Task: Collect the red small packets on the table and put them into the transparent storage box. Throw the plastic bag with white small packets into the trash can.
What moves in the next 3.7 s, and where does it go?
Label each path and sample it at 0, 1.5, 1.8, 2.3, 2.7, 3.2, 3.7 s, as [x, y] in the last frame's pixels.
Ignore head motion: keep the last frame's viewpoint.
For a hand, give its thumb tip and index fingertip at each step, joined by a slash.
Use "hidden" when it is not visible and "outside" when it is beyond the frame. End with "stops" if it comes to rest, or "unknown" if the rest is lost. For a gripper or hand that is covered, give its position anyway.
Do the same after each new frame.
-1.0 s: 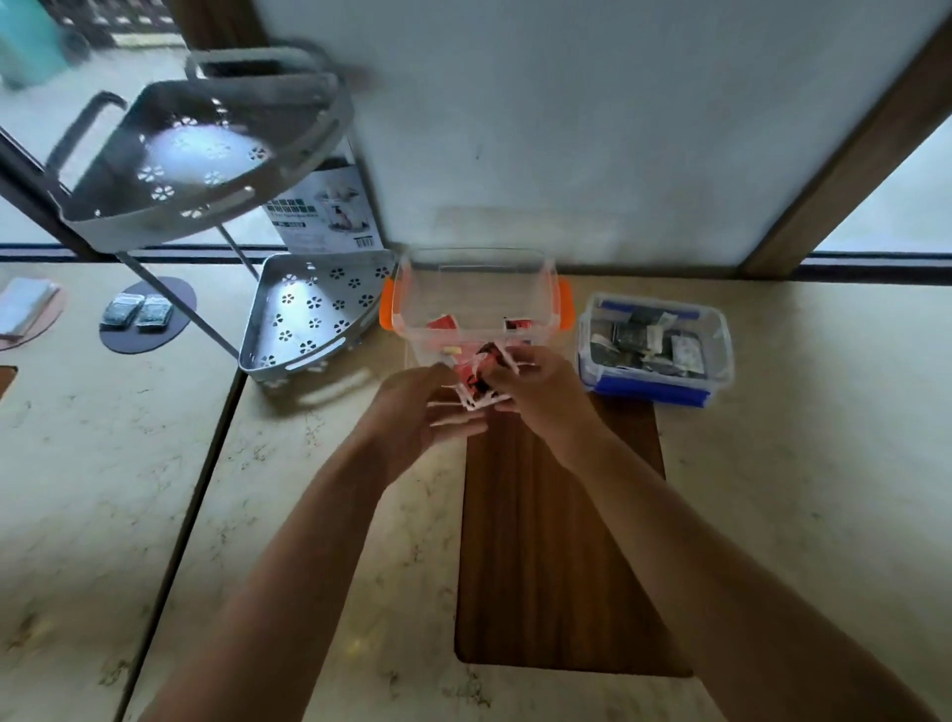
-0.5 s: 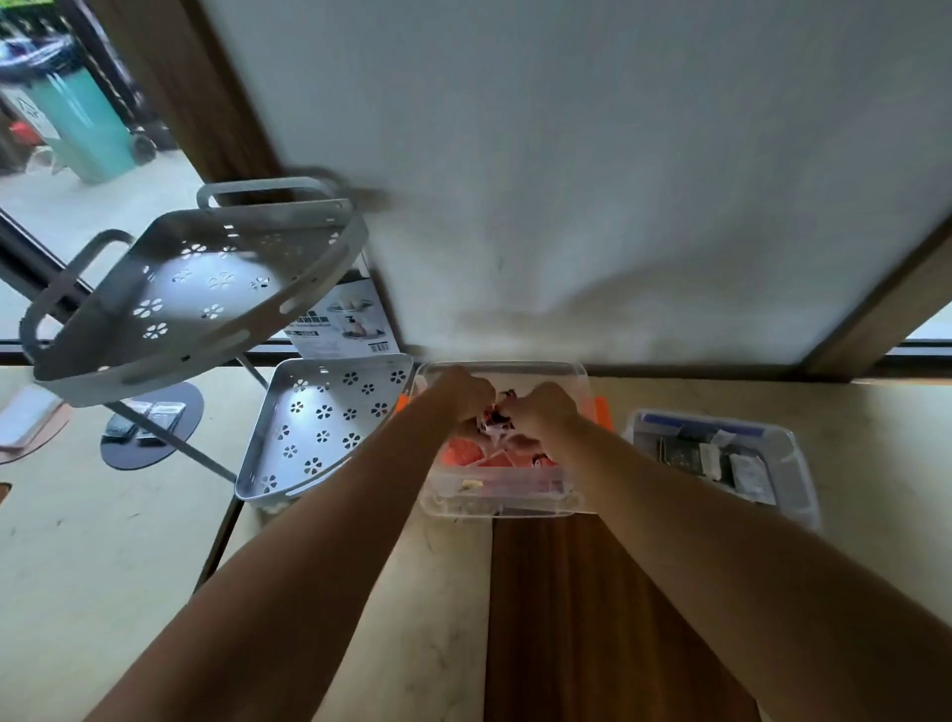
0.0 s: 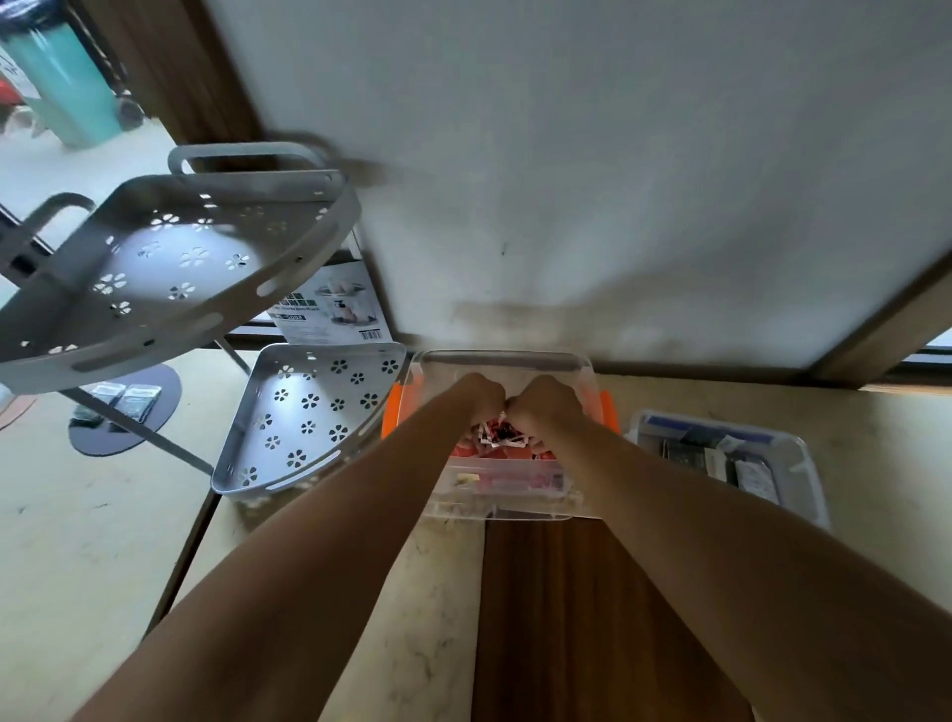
bunch of small red packets: [498, 433] [515, 445] [515, 445] [515, 445] hidden hidden hidden
left hand: [490, 401]/[486, 410] outside outside outside outside outside outside
right hand: [511, 406]/[523, 416] outside outside outside outside outside outside

